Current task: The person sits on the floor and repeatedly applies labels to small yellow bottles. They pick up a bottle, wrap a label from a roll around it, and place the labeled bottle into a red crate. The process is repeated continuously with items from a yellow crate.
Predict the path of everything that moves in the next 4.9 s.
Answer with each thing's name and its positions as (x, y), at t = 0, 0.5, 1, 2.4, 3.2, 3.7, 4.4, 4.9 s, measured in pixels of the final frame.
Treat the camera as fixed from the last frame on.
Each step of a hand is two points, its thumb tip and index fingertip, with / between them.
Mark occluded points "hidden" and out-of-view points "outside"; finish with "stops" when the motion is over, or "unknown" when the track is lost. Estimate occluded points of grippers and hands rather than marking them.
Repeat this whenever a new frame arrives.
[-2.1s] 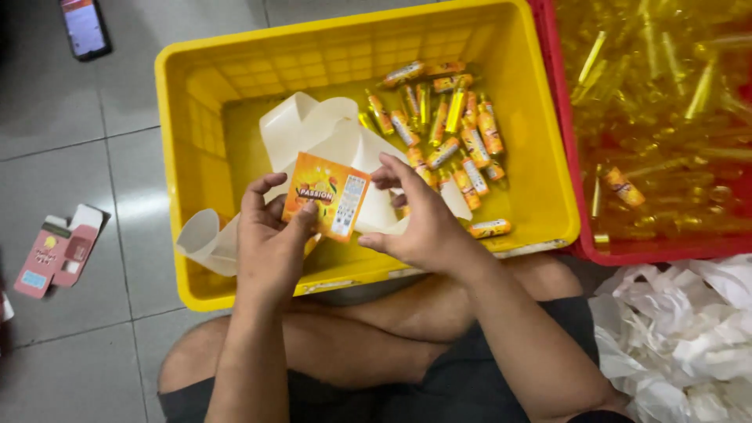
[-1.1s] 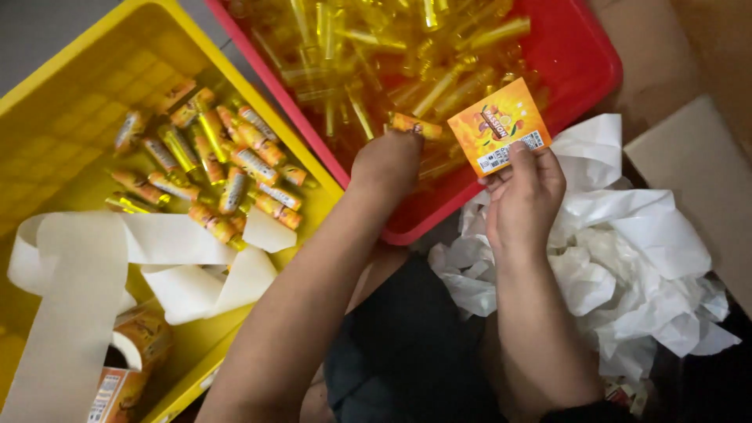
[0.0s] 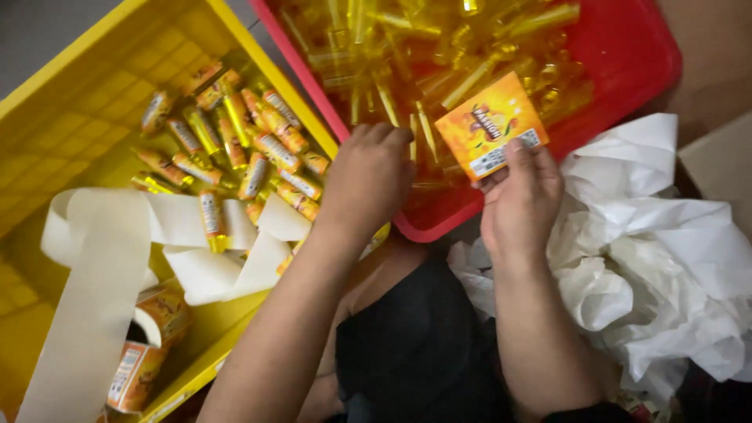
orange Passion label: (491, 126) (521, 129) (288, 231) (155, 289) (149, 295) (150, 288) (125, 296) (156, 287)
small translucent yellow bottle: hidden hidden (197, 219) (85, 321) (83, 324) (82, 319) (107, 302) (110, 303)
left hand: (402, 162)/(408, 141) (432, 137)/(433, 137) (245, 290)/(167, 214) (60, 342)/(70, 294) (63, 341)/(65, 296) (59, 342)/(66, 289) (84, 320)/(92, 278) (78, 316)/(85, 276)
right hand: (518, 138)/(509, 142) (549, 142)/(544, 142) (314, 241)/(308, 220) (160, 284)/(150, 272) (151, 288)/(144, 279) (152, 283)/(149, 272) (129, 283)/(121, 284) (144, 269)/(143, 267)

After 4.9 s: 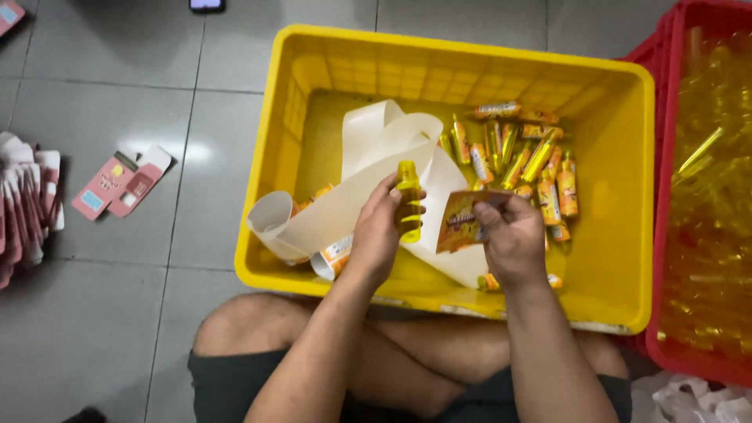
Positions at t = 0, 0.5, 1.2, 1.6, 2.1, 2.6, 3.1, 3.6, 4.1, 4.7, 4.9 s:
orange Passion label: (470, 221) (470, 233) (449, 261) (462, 245) (469, 236) (480, 226) (446, 235) (445, 233) (450, 235) (454, 233) (456, 226)
small translucent yellow bottle: (408, 202) (402, 209) (393, 210) (379, 240) (420, 225) (391, 226) (395, 217) (389, 209) (391, 213) (395, 224) (394, 207)
left hand: (393, 194)/(403, 171) (388, 198)/(398, 187) (386, 215)/(386, 196) (380, 242)/(372, 223) (429, 240)/(407, 210) (382, 226)/(384, 196) (394, 215)/(389, 187) (380, 210)/(379, 185) (380, 204)/(383, 184) (378, 205)/(384, 184) (392, 213)/(388, 189)
right hand: (479, 204)/(479, 203) (470, 213)/(471, 212) (472, 247)/(470, 248) (480, 234)/(479, 233) (487, 229)/(481, 231) (502, 214)/(503, 211) (452, 218)/(458, 217) (449, 222)/(458, 211) (455, 227)/(458, 214) (462, 223)/(468, 221) (466, 224)/(467, 225)

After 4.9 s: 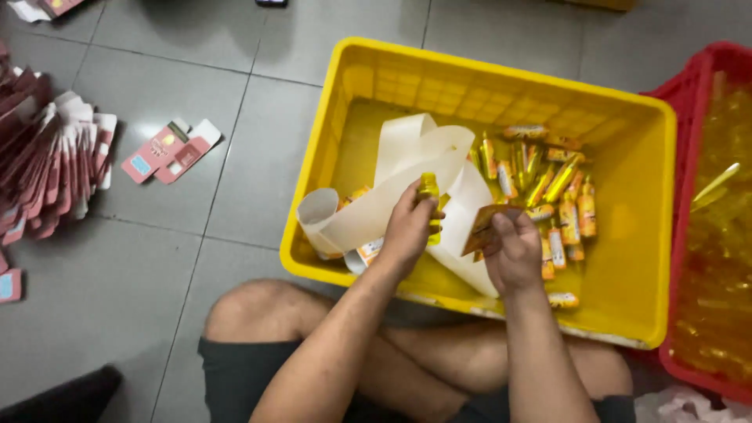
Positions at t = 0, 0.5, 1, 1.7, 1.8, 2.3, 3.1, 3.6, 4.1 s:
orange Passion label: (489, 229) (499, 229) (498, 241) (496, 240) (494, 238) (493, 238) (482, 232) stops
small translucent yellow bottle: (431, 208) (438, 207) (443, 211) (448, 215) (448, 212) (451, 215) (462, 213) stops
left hand: (430, 212)/(426, 193) (429, 208)/(428, 187) (431, 207)/(433, 183) (438, 207)/(440, 182) (436, 208)/(440, 182) (440, 204)/(450, 185) (453, 203)/(465, 182) stops
right hand: (498, 228)/(498, 229) (500, 227)/(506, 226) (503, 233)/(511, 231) (499, 230)/(502, 221) (498, 230)/(500, 222) (496, 228)/(497, 223) (490, 223)/(488, 217) stops

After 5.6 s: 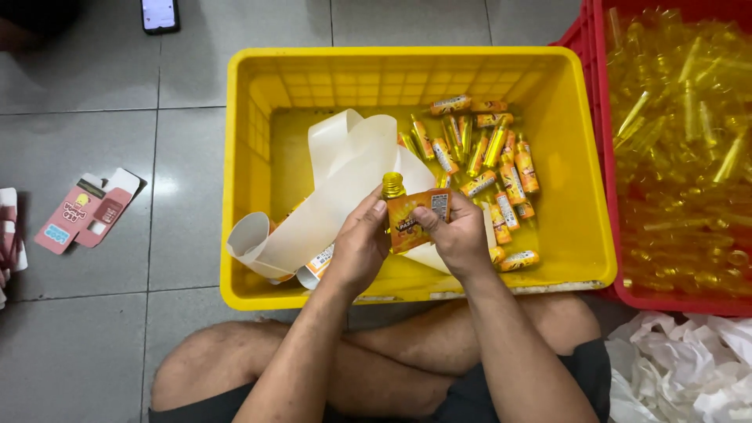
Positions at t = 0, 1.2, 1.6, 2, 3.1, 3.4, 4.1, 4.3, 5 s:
orange Passion label: (418, 220) (422, 218) (423, 225) (415, 229) (422, 222) (429, 230) (434, 238) (434, 229) (423, 248)
small translucent yellow bottle: (396, 210) (401, 213) (399, 220) (394, 226) (401, 222) (411, 232) (423, 232) (425, 222) (418, 245)
left hand: (383, 204)/(396, 175) (426, 254)/(404, 184) (411, 233)/(405, 183) (378, 205)/(404, 192) (425, 244)/(397, 192) (424, 261)/(409, 196) (429, 262)/(430, 218) (432, 265)/(428, 220) (426, 271)/(429, 238)
right hand: (418, 211)/(419, 208) (432, 205)/(436, 195) (434, 209)/(441, 197) (423, 220)/(434, 199) (439, 209)/(441, 191) (452, 200)/(448, 203) (456, 199)/(454, 204) (452, 201)/(452, 208) (436, 215)/(431, 218)

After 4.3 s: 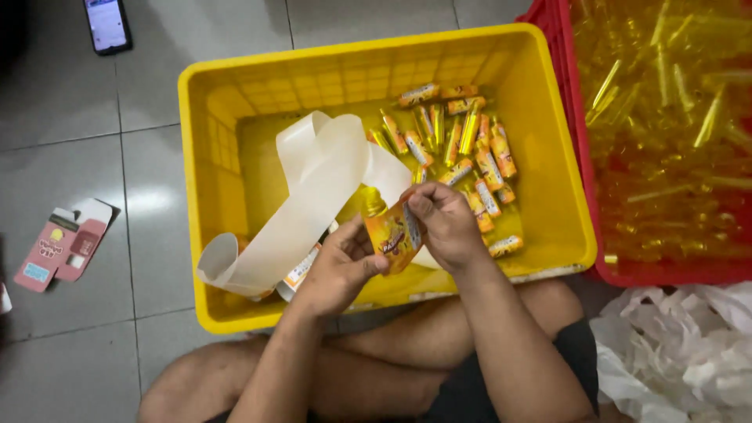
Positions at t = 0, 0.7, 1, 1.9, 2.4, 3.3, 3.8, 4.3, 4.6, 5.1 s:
orange Passion label: (395, 234) (387, 253) (386, 255) (386, 251) (379, 252) (375, 269) (359, 260) (365, 238) (357, 240) (376, 248)
small translucent yellow bottle: (384, 228) (385, 242) (386, 242) (382, 241) (365, 255) (356, 281) (345, 265) (344, 249) (336, 252) (356, 264)
left hand: (393, 271)/(388, 225) (391, 277)/(392, 243) (390, 273)/(388, 241) (382, 268)/(362, 219) (388, 266)/(380, 234) (370, 261)/(352, 257) (359, 256)/(345, 253) (352, 237)/(344, 227) (352, 234)/(340, 229) (355, 230)/(355, 225)
right hand: (411, 203)/(412, 210) (398, 219)/(394, 222) (391, 219)/(388, 226) (384, 224)/(385, 231) (382, 232)/(380, 222) (397, 243)/(381, 216) (372, 255)/(368, 240) (371, 246)/(370, 230) (372, 243)/(370, 229) (411, 232)/(391, 223)

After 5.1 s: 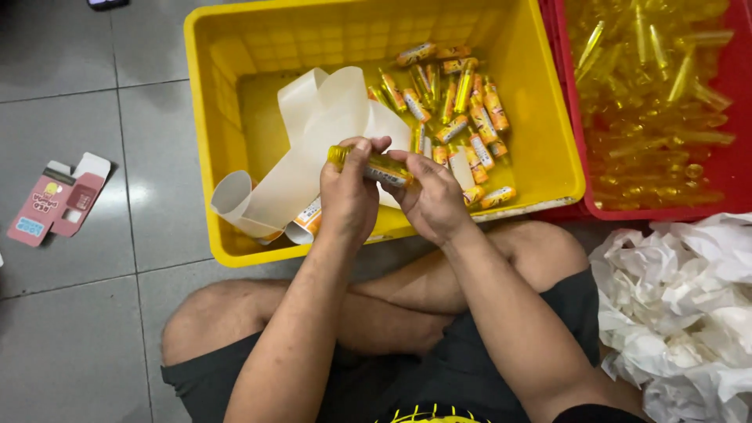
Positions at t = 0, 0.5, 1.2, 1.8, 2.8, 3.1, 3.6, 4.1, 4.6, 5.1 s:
orange Passion label: (383, 170) (413, 140) hidden hidden hidden hidden hidden hidden hidden hidden
small translucent yellow bottle: (371, 166) (419, 131) (427, 140) (434, 148) hidden hidden hidden hidden hidden hidden
roll of orange labels with long white backing strip: (300, 165) (300, 165) (300, 165) (353, 148) (386, 142) (418, 153) (390, 153) (402, 124) (431, 154) (422, 90)
left hand: (366, 147)/(365, 143) (395, 160)/(373, 128) (323, 156)/(299, 120) (337, 171)/(324, 120) (381, 218)/(340, 135) (355, 209)/(364, 176) (345, 181)/(330, 81) (263, 164)/(258, 171) (327, 216)/(312, 175) (295, 163)/(298, 156)
right hand: (414, 159)/(395, 151) (437, 155)/(426, 135) (419, 161)/(423, 145) (357, 188)/(359, 162) (429, 150)/(462, 110) (481, 139)/(491, 108) (481, 193)/(472, 156) (582, 111)/(567, 73) (614, 95)/(612, 69) (588, 42)/(583, 22)

